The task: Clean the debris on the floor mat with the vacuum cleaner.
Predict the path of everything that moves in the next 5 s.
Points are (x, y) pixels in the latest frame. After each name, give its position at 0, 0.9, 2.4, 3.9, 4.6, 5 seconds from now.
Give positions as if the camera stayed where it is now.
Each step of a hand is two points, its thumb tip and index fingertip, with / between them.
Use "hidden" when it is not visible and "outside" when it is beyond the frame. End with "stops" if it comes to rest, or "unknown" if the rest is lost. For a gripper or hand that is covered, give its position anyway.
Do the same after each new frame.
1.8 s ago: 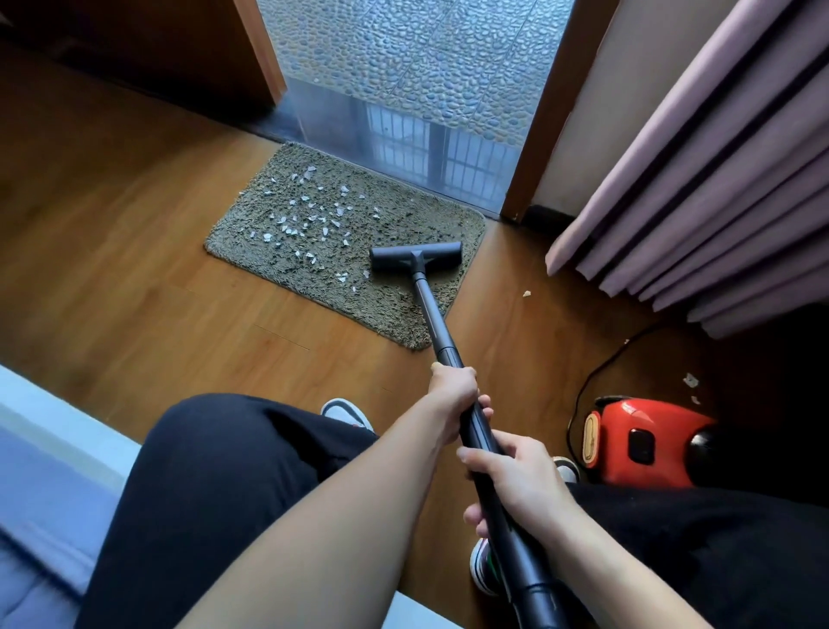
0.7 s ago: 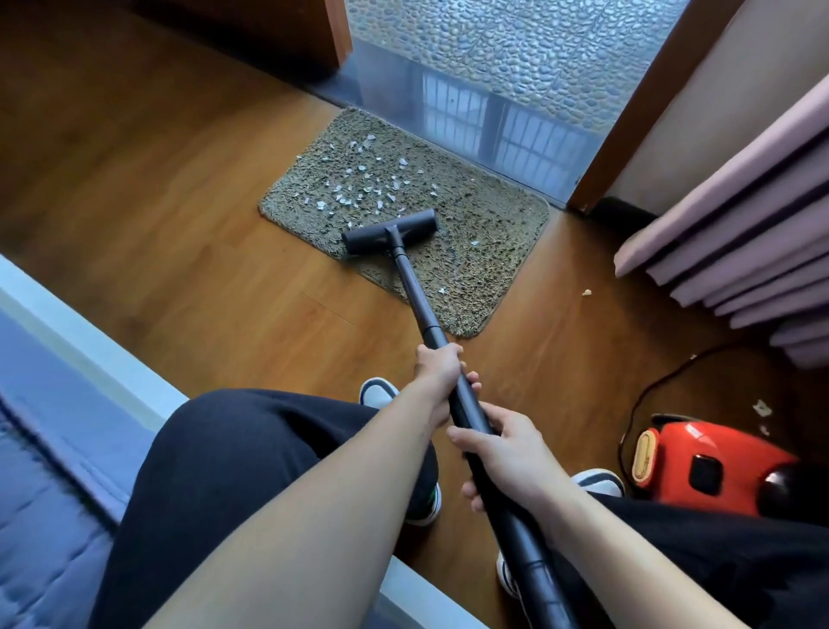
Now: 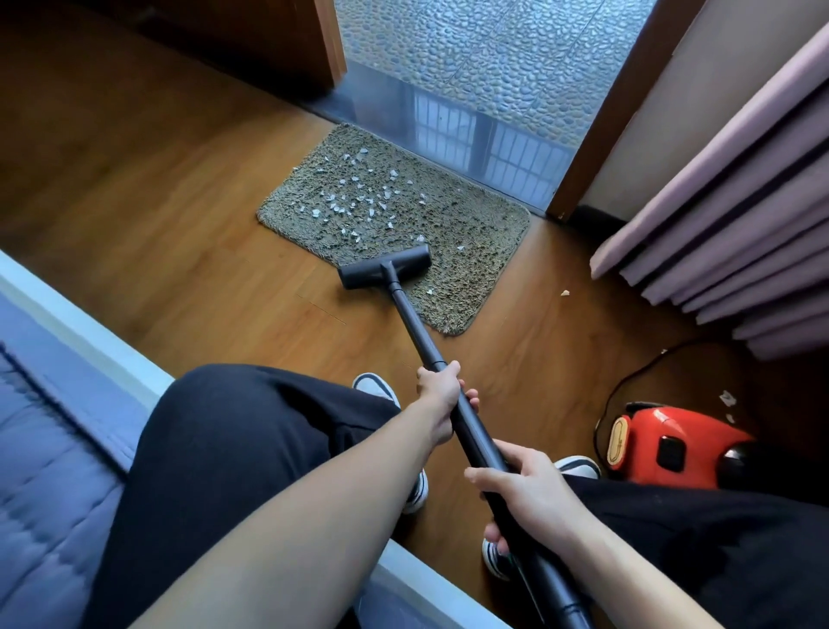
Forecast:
black vacuum wand with floor nozzle: (438, 370) (387, 272) (396, 248) (377, 268) (347, 232) (351, 247)
left hand: (459, 369)/(449, 376) (408, 287)/(403, 296) (412, 258)/(409, 262) (396, 282)/(390, 285) (360, 239)/(352, 246) (370, 262)/(366, 266)
right hand: (465, 474)/(462, 457) (413, 343)/(408, 319) (407, 309)/(403, 292) (394, 329)/(389, 319) (354, 270)/(352, 269) (363, 301)/(358, 296)

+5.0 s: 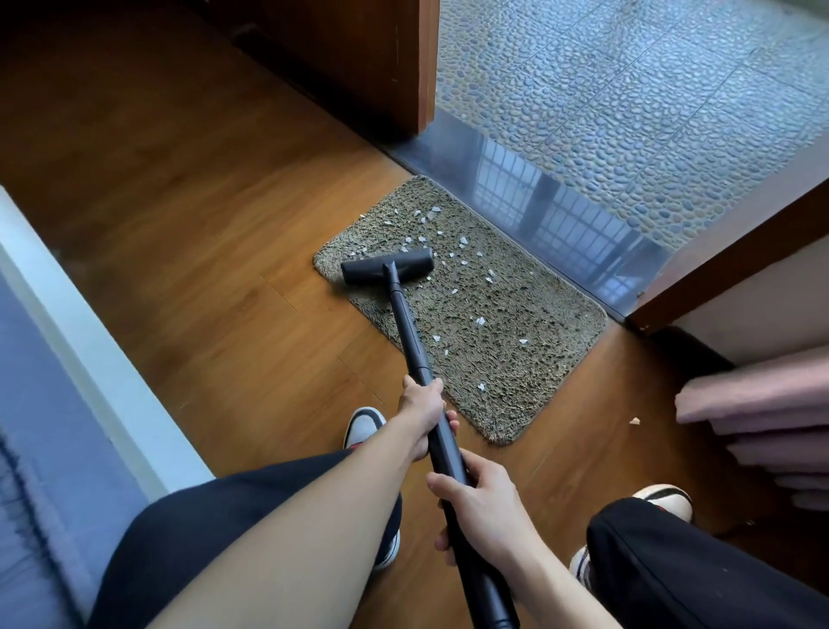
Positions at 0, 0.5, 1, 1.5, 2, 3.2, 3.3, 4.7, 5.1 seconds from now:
black vacuum wand with floor nozzle: (422, 379) (426, 435) (397, 371) (390, 342) (404, 367) stops
left hand: (437, 386)/(430, 384) (442, 446)/(435, 440) (413, 380)/(408, 380) (405, 339)/(396, 341) (421, 371)/(413, 370) (416, 363)/(408, 363) (415, 362)/(409, 361) (416, 356)/(410, 364) (414, 367)/(402, 351)
right hand: (432, 482)/(428, 474) (435, 578)/(436, 541) (407, 473)/(405, 467) (395, 412)/(395, 413) (409, 457)/(409, 455) (400, 448)/(400, 442) (400, 442)/(400, 437) stops

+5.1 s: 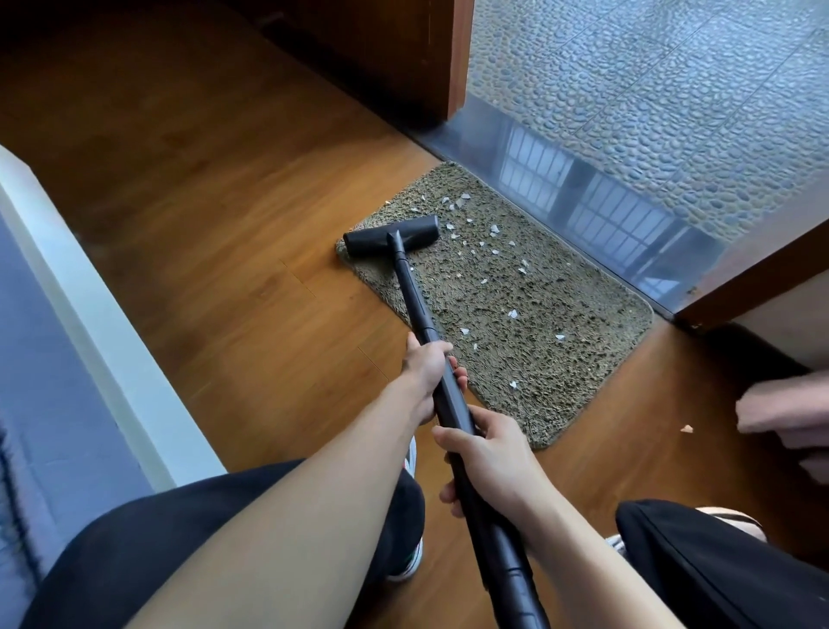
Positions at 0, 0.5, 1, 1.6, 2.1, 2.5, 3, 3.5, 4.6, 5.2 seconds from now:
black vacuum wand with floor nozzle: (434, 353) (471, 412) (438, 366) (440, 353) (445, 400) (422, 363) (429, 357) (486, 453) (587, 473) (592, 516)
left hand: (447, 355)/(432, 337) (489, 430)/(464, 399) (456, 375)/(443, 361) (462, 358)/(449, 357) (462, 407)/(454, 406) (438, 364)/(432, 365) (442, 354)/(437, 359) (504, 469)/(498, 469) (588, 468)/(577, 474) (594, 506)/(582, 512)
right hand: (438, 431)/(435, 430) (486, 553)/(480, 519) (447, 470)/(444, 463) (445, 436)/(443, 439) (458, 546)/(452, 513) (439, 467)/(434, 456) (434, 437)/(430, 434) (514, 617)/(506, 584) outside/(608, 624) outside

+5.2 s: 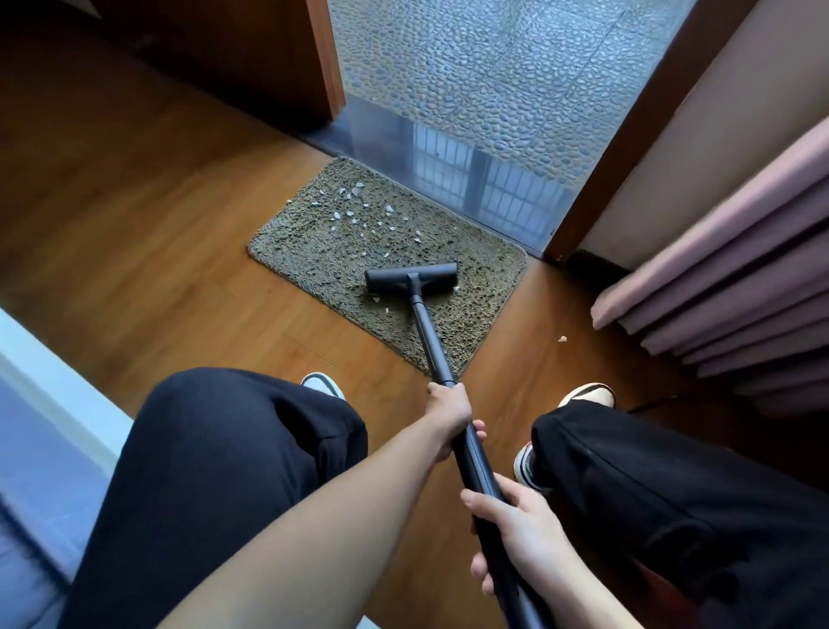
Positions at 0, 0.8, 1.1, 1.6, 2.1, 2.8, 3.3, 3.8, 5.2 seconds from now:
black vacuum wand with floor nozzle: (446, 385) (409, 422) (396, 398) (439, 430) (486, 486) (449, 431) (480, 480) (456, 457) (428, 432)
left hand: (457, 386)/(455, 395) (422, 418)/(422, 427) (410, 396)/(410, 406) (452, 427)/(454, 440) (495, 486)/(485, 485) (461, 428)/(460, 437) (491, 479)/(488, 483) (466, 455)/(464, 458) (445, 436)/(440, 436)
right hand: (459, 495)/(457, 482) (422, 547)/(425, 522) (401, 499)/(405, 482) (453, 552)/(451, 520) outside/(513, 584) (463, 551)/(463, 527) outside/(509, 573) (470, 590)/(475, 542) (445, 550)/(445, 510)

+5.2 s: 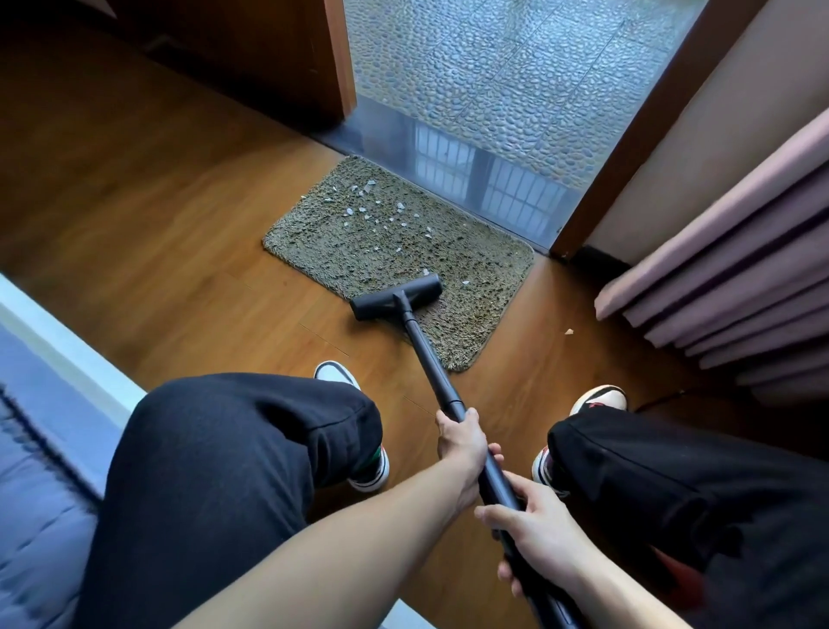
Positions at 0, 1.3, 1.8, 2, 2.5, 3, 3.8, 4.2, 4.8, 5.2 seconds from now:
black vacuum wand with floor nozzle: (453, 409) (493, 401) (469, 339) (468, 344) (491, 417) (516, 385) (520, 408) (513, 400) (498, 345) (472, 386)
left hand: (467, 414)/(461, 415) (506, 412)/(491, 409) (478, 346)/(468, 349) (477, 352)/(465, 354) (505, 432)/(482, 426) (527, 394)/(507, 393) (535, 420)/(518, 419) (528, 410)/(508, 408) (512, 361)/(505, 357) (487, 403)/(481, 400)
right hand: (476, 511)/(473, 477) (513, 504)/(509, 480) (478, 409)/(476, 399) (476, 416)/(474, 405) (513, 533)/(514, 485) (527, 474)/(526, 457) (536, 515)/(535, 484) (527, 497)/(526, 466) (503, 418)/(503, 410) (486, 485)/(486, 456)

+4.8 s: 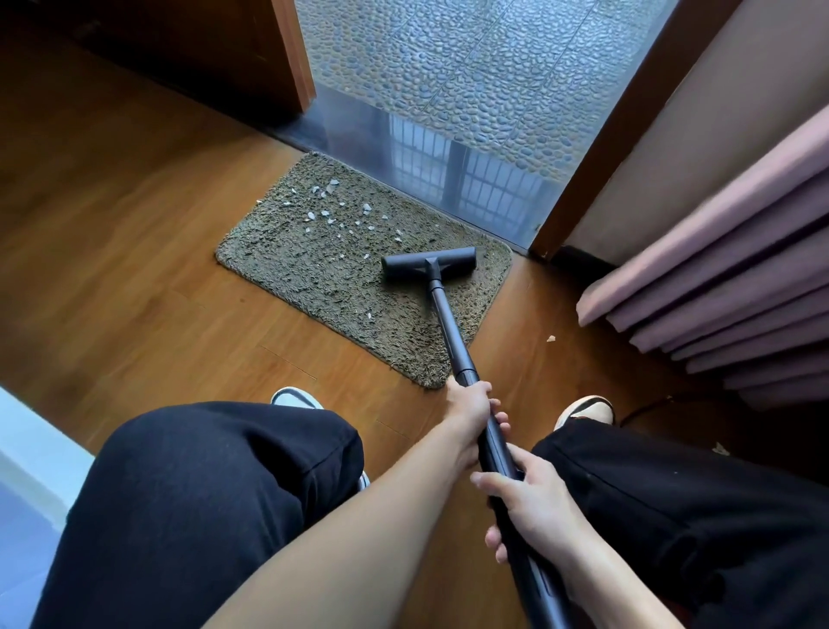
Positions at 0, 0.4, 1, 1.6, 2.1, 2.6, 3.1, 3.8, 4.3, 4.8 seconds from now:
black vacuum wand with floor nozzle: (468, 380) (438, 434) (424, 335) (425, 316) (400, 370) (382, 325) (408, 385) (394, 306) (361, 250) (308, 263)
left hand: (485, 394)/(479, 388) (459, 446)/(453, 441) (436, 350)/(431, 348) (436, 323)/(425, 324) (421, 392)/(417, 391) (397, 337)/(392, 337) (429, 402)/(423, 398) (413, 328)/(407, 327) (379, 274)/(373, 274) (333, 280)/(329, 282)
right hand: (474, 477)/(474, 465) (453, 571)/(453, 531) (423, 419)/(421, 402) (428, 388)/(429, 385) (411, 492)/(407, 452) (391, 406)/(393, 402) (428, 505)/(424, 477) (400, 400)/(410, 361) (348, 305)/(358, 270) (267, 332)/(272, 318)

